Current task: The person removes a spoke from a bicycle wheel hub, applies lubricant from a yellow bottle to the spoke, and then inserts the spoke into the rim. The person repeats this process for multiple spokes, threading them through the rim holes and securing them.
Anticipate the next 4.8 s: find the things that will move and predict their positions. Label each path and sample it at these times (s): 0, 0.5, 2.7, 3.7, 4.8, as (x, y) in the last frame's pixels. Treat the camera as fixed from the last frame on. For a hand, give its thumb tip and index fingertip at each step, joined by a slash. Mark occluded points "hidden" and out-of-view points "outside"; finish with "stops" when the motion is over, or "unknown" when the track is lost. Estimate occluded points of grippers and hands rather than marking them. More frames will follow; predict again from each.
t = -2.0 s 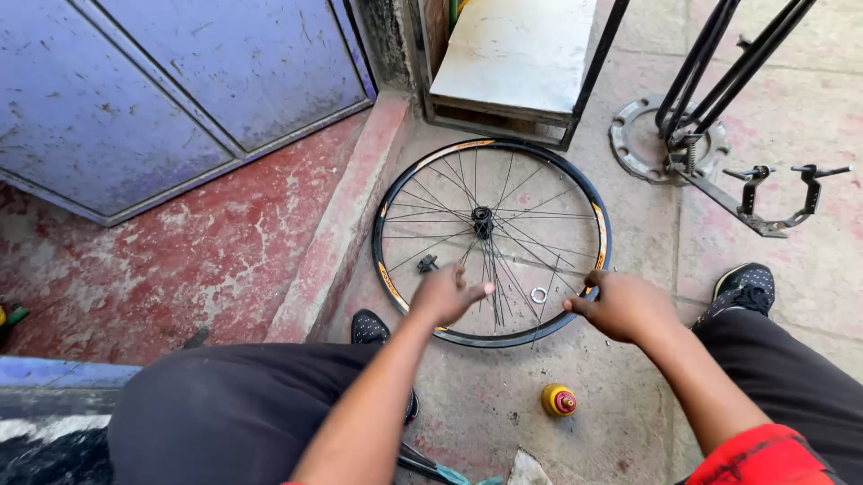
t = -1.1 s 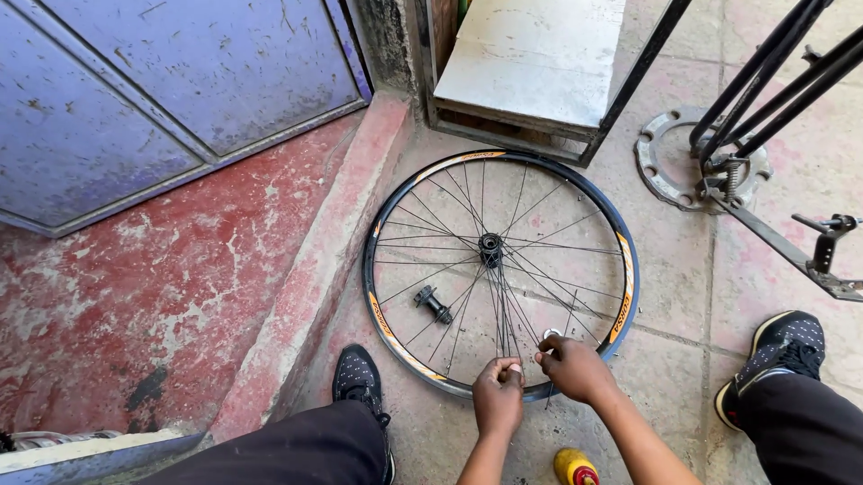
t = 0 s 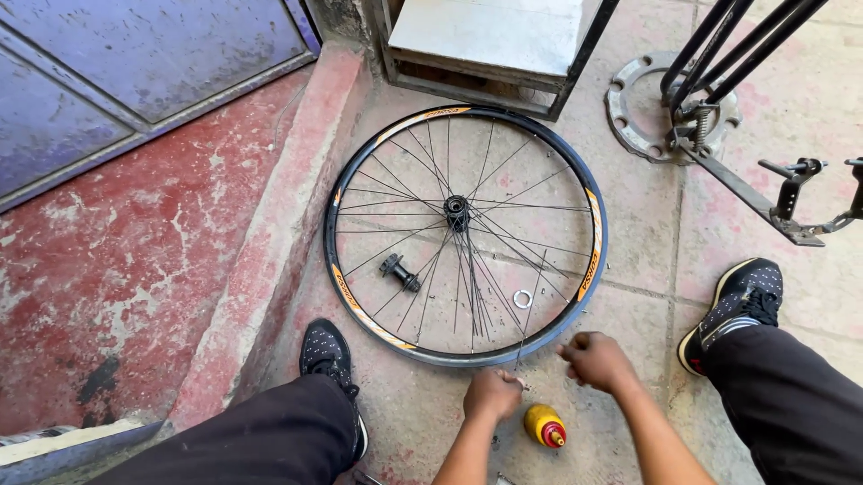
black bicycle wheel with orange decals: (464, 233) (464, 233) (468, 233) (474, 249) (506, 376)
thin black spoke: (520, 353) hidden (606, 385) stops
left hand: (521, 386)/(521, 388) (550, 382)/(554, 393) (447, 188)/(437, 189) (439, 264)/(458, 245) (512, 420)/(500, 368)
right hand: (558, 347)/(570, 364) (524, 332)/(533, 329) (628, 360)/(634, 364) (623, 310)/(622, 304) (684, 452)/(675, 441)

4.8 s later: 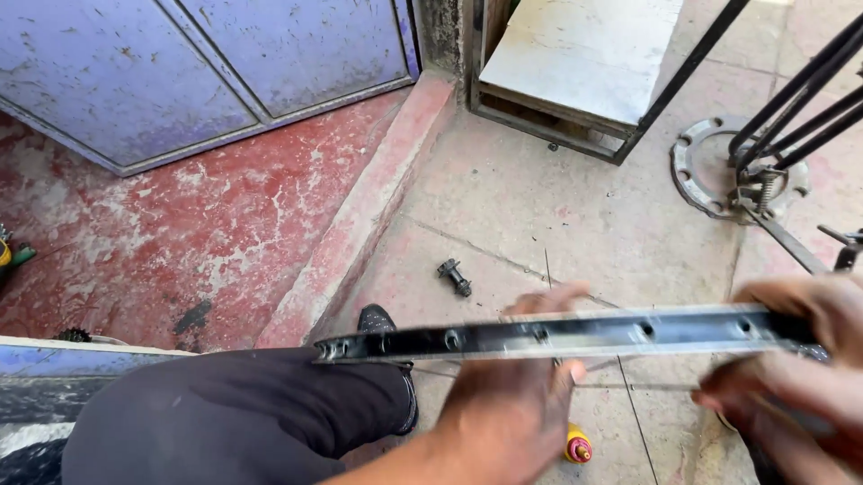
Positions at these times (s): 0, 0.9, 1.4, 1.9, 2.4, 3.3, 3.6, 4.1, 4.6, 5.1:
black bicycle wheel with orange decals: (566, 344) (577, 320) (569, 271) (554, 239) (565, 239) (545, 235) stops
thin black spoke: hidden hidden (635, 298) (620, 287) (554, 315) hidden hidden hidden hidden (620, 257)
left hand: (576, 363)/(571, 325) (589, 354)/(565, 351) (553, 326)/(572, 333) (526, 317)/(523, 305) (532, 309)/(536, 309) (518, 296)/(524, 294) (517, 296)/(523, 294) (516, 298)/(521, 297) stops

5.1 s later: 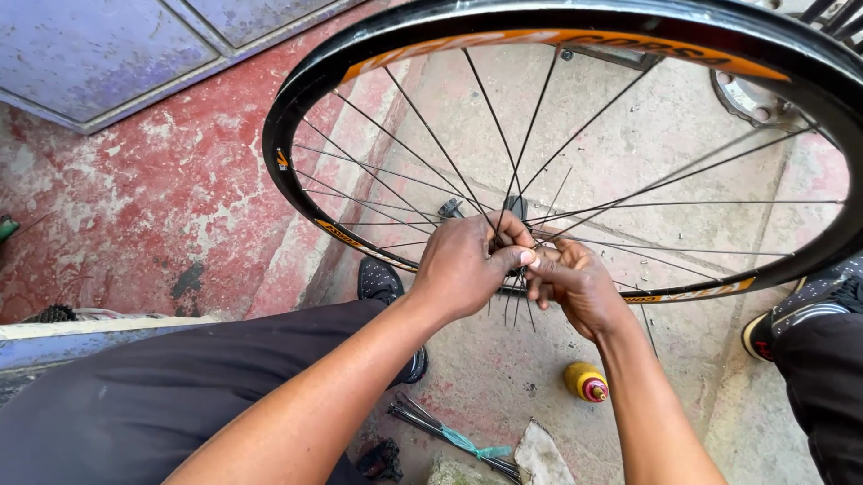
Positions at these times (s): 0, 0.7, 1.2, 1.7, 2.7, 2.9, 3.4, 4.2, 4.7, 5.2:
black bicycle wheel with orange decals: (553, 172) (548, 171) (542, 169) (528, 162) (532, 161) (531, 159) (584, 164) (556, 169) (560, 178) (598, 235)
thin black spoke: (647, 189) (657, 160) (646, 156) (550, 241) (556, 222) (558, 223) (600, 157) (565, 156) (581, 162) (595, 232)
left hand: (523, 253)/(526, 252) (527, 245)/(534, 248) (520, 245)/(527, 245) (511, 234)/(516, 230) (523, 244)/(526, 241) (523, 245)/(527, 242) (556, 250)/(561, 243) (512, 278)/(475, 239) (593, 116)/outside (540, 181)/(492, 156)
right hand: (528, 264)/(529, 239) (531, 262)/(537, 270) (530, 267)/(533, 234) (558, 259)/(577, 259) (578, 203)/(617, 209) (568, 206)/(604, 186) (572, 211)/(596, 199) (540, 216)/(564, 203) (549, 219)/(569, 223) (583, 272)/(611, 265)

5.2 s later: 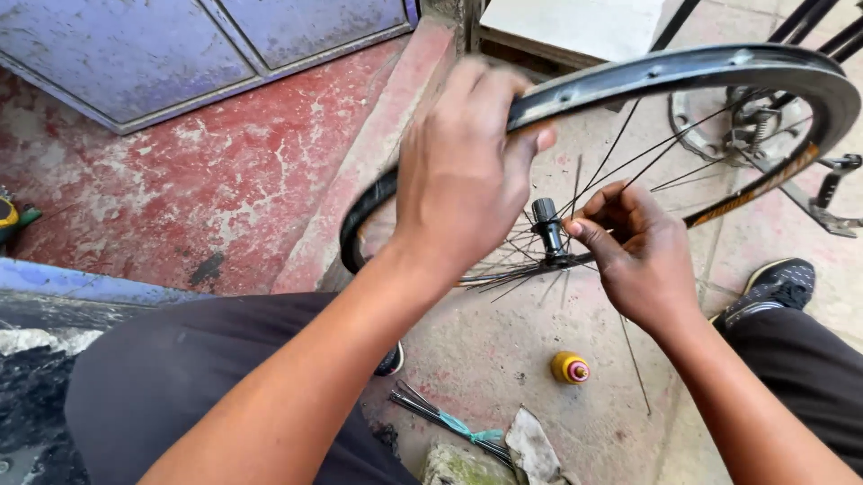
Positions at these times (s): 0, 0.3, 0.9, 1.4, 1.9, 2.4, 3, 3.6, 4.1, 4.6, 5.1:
black bicycle wheel with orange decals: (580, 182) (584, 223) (578, 210) (571, 206) (573, 201) (567, 179) (552, 177) (544, 176) (538, 178) (537, 177) (529, 178)
thin black spoke: (577, 195) (645, 206) (633, 189) (624, 172) (634, 178) (632, 174) (618, 188) (613, 211) (602, 222) (603, 193) (596, 187)
left hand: (547, 129)/(520, 112) (564, 241)/(555, 220) (627, 232)/(609, 245) (615, 232)/(606, 222) (583, 251)/(611, 203) (583, 239)/(601, 201) (567, 230)/(613, 168) (557, 229)/(615, 171) (553, 227)/(610, 173) (560, 212)/(613, 163) (557, 207)/(611, 157)
right hand: (569, 226)/(589, 219) (583, 260)/(595, 252) (604, 244)/(601, 232) (581, 233)/(593, 226) (587, 225)/(613, 196) (581, 224)/(599, 190) (583, 215)/(590, 204) (572, 222)/(569, 182) (597, 243)/(591, 215) (605, 397)/(566, 336) (585, 393)/(560, 348)

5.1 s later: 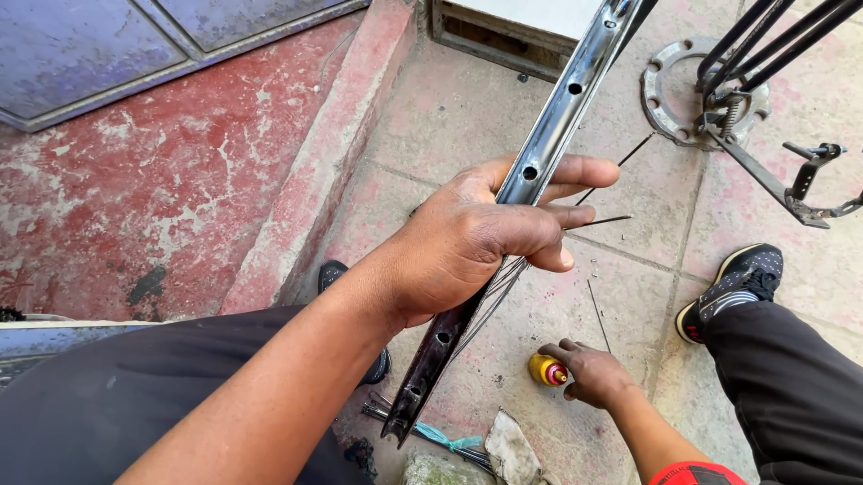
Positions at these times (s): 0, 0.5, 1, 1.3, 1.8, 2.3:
black bicycle wheel with orange decals: (516, 209) (518, 206) (520, 220) (527, 224) (514, 217) (518, 217)
yellow lubricant bottle with red cap: (547, 369) (537, 352) (626, 352) (691, 333) hidden hidden
thin black spoke: (600, 221) (602, 218) (612, 221) (617, 230) (609, 217) (612, 221)
left hand: (554, 251)/(614, 180) (553, 249)/(616, 178) (571, 250)/(619, 180) (579, 258)/(624, 186) (570, 243)/(612, 175) (570, 246)/(615, 181)
right hand: (571, 397)/(544, 350) (531, 360)/(546, 323) (578, 337)/(589, 278) (597, 324)/(630, 262) stops

